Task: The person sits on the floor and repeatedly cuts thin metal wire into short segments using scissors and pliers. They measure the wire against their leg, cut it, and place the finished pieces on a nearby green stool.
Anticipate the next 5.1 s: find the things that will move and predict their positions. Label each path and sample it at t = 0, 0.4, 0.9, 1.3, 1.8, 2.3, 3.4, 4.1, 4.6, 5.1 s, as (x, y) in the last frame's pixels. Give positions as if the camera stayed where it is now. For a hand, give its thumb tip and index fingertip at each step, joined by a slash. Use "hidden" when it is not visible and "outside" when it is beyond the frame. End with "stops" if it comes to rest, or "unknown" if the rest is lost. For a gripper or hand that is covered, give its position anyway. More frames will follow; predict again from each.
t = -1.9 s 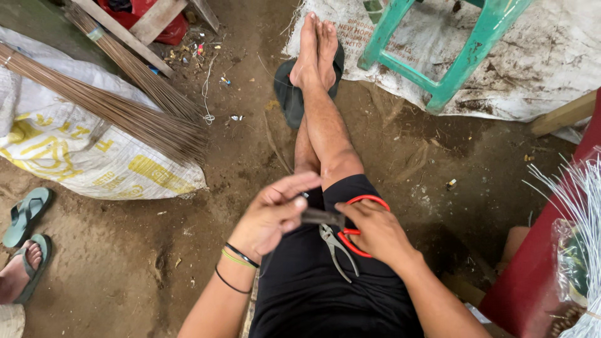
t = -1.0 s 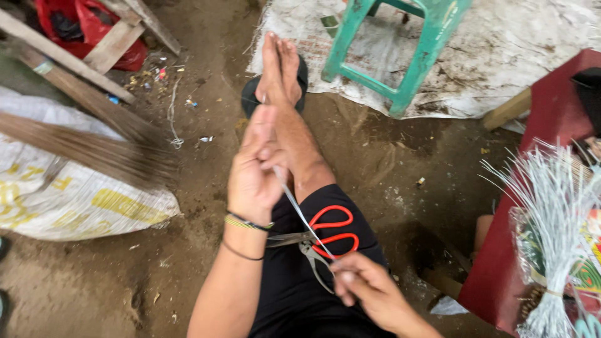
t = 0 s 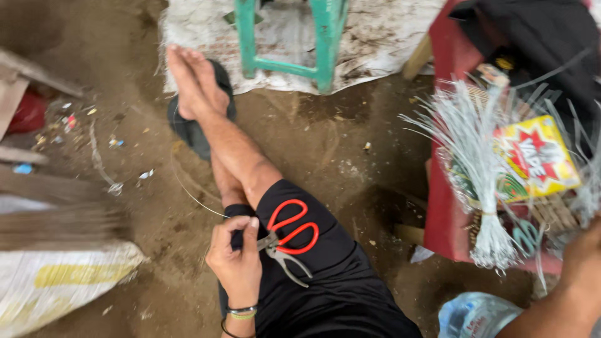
thin single wire strand: (202, 204) (185, 218) (251, 242) (290, 256) (244, 222) (175, 141) (174, 94) (239, 127) (205, 223) (140, 196)
doubled silver wire with loop: hidden hidden hidden hidden hidden hidden outside (258, 111) (272, 150) (279, 189)
left hand: (252, 221)/(245, 222) (241, 236)/(232, 236) (252, 237)/(239, 228) (153, 71)/(169, 45) (277, 213)/(269, 198) (245, 171)/(238, 162) outside (243, 181)/(235, 187) (248, 224)/(250, 226) (171, 248)/(165, 255)
right hand: (594, 232)/(592, 231) (389, 210)/(389, 204) (278, 239)/(258, 211) (272, 266)/(262, 257) (301, 167)/(290, 154) outside outside (322, 45)/(334, 30) (265, 251)/(258, 236) (307, 212)/(303, 201)

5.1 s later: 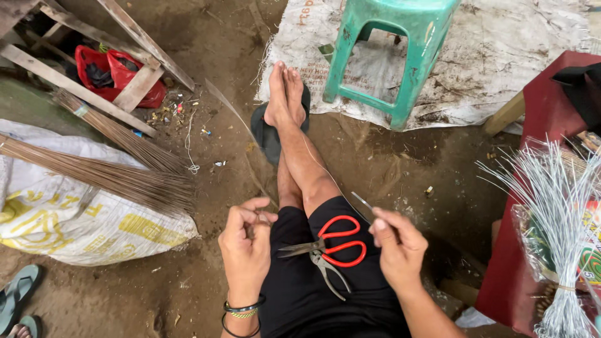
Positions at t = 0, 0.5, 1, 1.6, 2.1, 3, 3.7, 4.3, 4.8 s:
thin single wire strand: (252, 169) (252, 191) (253, 195) (318, 238) (318, 242) (315, 194) (316, 180) (318, 201) (317, 200)
doubled silver wire with loop: (357, 197) (350, 199) (363, 193) (350, 191) (346, 193) (326, 175) (325, 171) (329, 196) (330, 199)
left hand: (261, 218)/(257, 222) (280, 224)/(271, 217) (239, 188)/(232, 176) (331, 206)/(326, 184) (336, 208)/(335, 192) (321, 182)/(313, 175) (325, 181)/(312, 180) (319, 205)/(307, 179) (317, 199)/(311, 194)
right hand: (378, 225)/(376, 213) (378, 221)/(376, 210) (387, 210)/(386, 199) (374, 204)/(369, 195) (367, 196)/(358, 189) (325, 209)/(331, 185) (333, 182)/(335, 174) (342, 199)/(341, 194) (330, 204)/(334, 200)

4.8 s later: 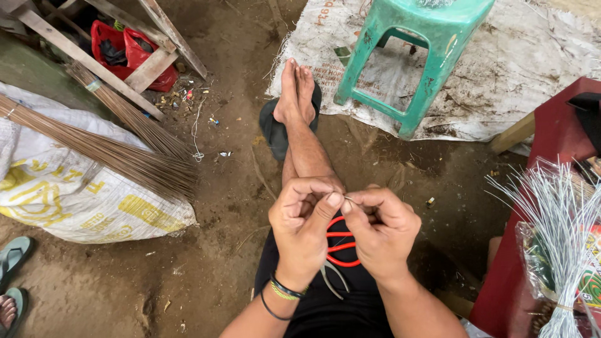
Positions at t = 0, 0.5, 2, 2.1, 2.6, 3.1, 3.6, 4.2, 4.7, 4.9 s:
thin single wire strand: (336, 197) (318, 189) (333, 212) (333, 211) (353, 226) (348, 223) (351, 247) (330, 208) (335, 236) (335, 236)
doubled silver wire with loop: (347, 198) (332, 197) (350, 213) (356, 207) (359, 224) (356, 222) (346, 230) (347, 217) (336, 215) (335, 210)
left hand: (336, 196)/(330, 190) (318, 190)/(313, 182) (334, 209)/(330, 211) (332, 208)/(329, 212) (356, 234)/(351, 223) (344, 221)/(341, 220) (345, 232)/(347, 221) (336, 213)/(330, 217) (339, 223)/(333, 211) (332, 213)/(326, 211)
right hand: (346, 203)/(351, 200) (328, 198)/(333, 197) (344, 211)/(349, 210) (342, 212)/(347, 211) (366, 223)/(370, 222) (350, 224)/(360, 224) (356, 228)/(362, 226) (344, 219)/(353, 219) (347, 215)/(351, 214) (336, 215)/(344, 215)

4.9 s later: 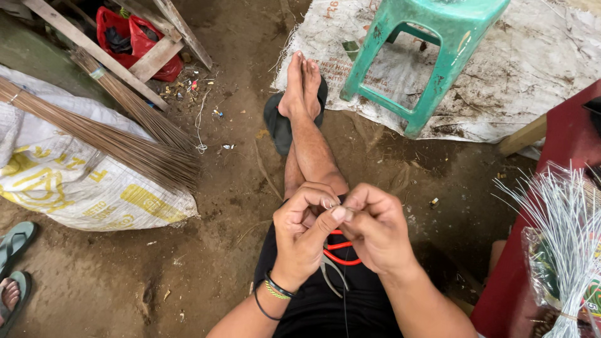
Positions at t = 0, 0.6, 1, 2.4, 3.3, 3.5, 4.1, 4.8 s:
grey metal pliers: (331, 270) (331, 270) (331, 270) (352, 304) (367, 242) (356, 240) (346, 236) (353, 239)
thin single wire strand: (342, 235) (329, 201) (316, 197) (314, 200) (333, 221) (339, 225) (338, 223) (346, 228)
doubled silver wire with loop: (342, 208) (390, 186) (409, 147) (403, 161) (415, 187) (416, 191) (401, 186) (399, 188)
left hand: (340, 211)/(333, 209) (324, 207)/(326, 205) (314, 195)/(317, 198) (311, 200)/(313, 205) (333, 222)/(331, 230) (336, 226)/(335, 234) (335, 226)/(333, 234) (343, 231)/(340, 238)
right hand: (343, 213)/(351, 213) (343, 203)/(341, 192) (338, 221)/(343, 211) (371, 322)/(376, 312) (368, 257)/(359, 246) (357, 254)/(352, 240) (351, 248)/(353, 228) (349, 255)/(352, 240)

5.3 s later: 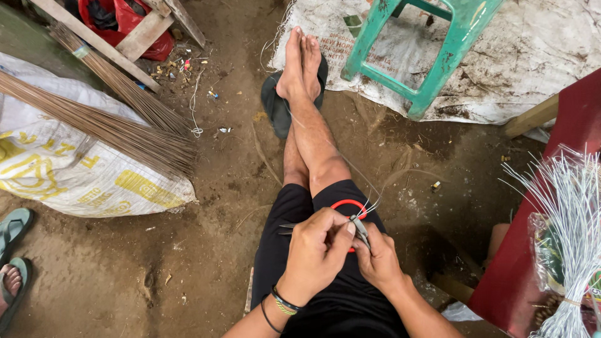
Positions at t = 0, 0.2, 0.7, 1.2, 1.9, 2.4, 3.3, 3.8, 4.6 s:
grey metal pliers: (362, 235) (363, 234) (367, 240) (369, 245) (370, 246) (370, 245) (370, 243) (369, 235) (373, 240)
thin single wire strand: (353, 218) (349, 228) (358, 237) (360, 246) (358, 242) (354, 229) (355, 229) (355, 221) (360, 233)
doubled silver wire with loop: (385, 186) (379, 194) (373, 150) (400, 151) (405, 161) (391, 166) (390, 163) (427, 165) (445, 186)
left hand: (350, 226)/(347, 231) (339, 224)/(350, 244) (350, 239)/(351, 249) (353, 248)/(352, 254) (360, 252)/(349, 259) (354, 240)/(350, 247) (354, 240)/(351, 246) (352, 226)/(352, 232) (359, 240)/(353, 244)
right hand: (354, 237)/(354, 228) (362, 233)/(357, 223) (364, 235)/(358, 220) (359, 236)/(358, 223) (361, 238)/(364, 236) (356, 248)/(354, 238) (361, 243)/(361, 237) (359, 236)/(357, 229) (363, 236)/(360, 225)

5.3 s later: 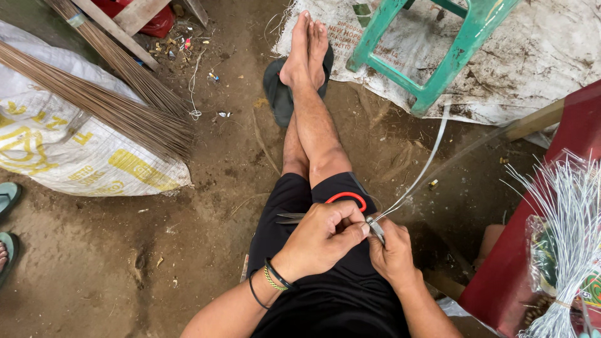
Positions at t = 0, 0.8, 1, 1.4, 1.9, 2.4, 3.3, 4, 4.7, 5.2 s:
grey metal pliers: (377, 231) (373, 231) (375, 231) (376, 233) (380, 234) (372, 234) (368, 231) (346, 252) hidden hidden
thin single wire strand: (365, 223) (363, 215) (365, 218) (368, 226) (371, 225) (361, 215) (359, 208) (349, 212) (366, 234) (385, 216)
doubled silver wire with loop: (427, 167) (400, 161) (395, 152) (391, 153) (390, 154) (407, 145) (436, 190) (374, 142) (419, 197) (404, 204)
left hand: (367, 229)/(358, 232) (359, 221)/(358, 230) (360, 222)/(359, 232) (362, 230)/(361, 241) (365, 231)/(364, 240) (358, 224)/(353, 228) (359, 224)/(351, 223) (346, 215)/(347, 225) (373, 243)/(359, 245) (386, 233)/(382, 209)
right hand: (363, 226)/(368, 225) (360, 231)/(358, 222) (363, 227)/(363, 218) (363, 223)/(367, 215) (366, 228)/(368, 220) (359, 235)/(359, 227) (358, 233)/(357, 221) (343, 265)/(347, 243) (369, 236)/(372, 229) (394, 218)/(395, 210)

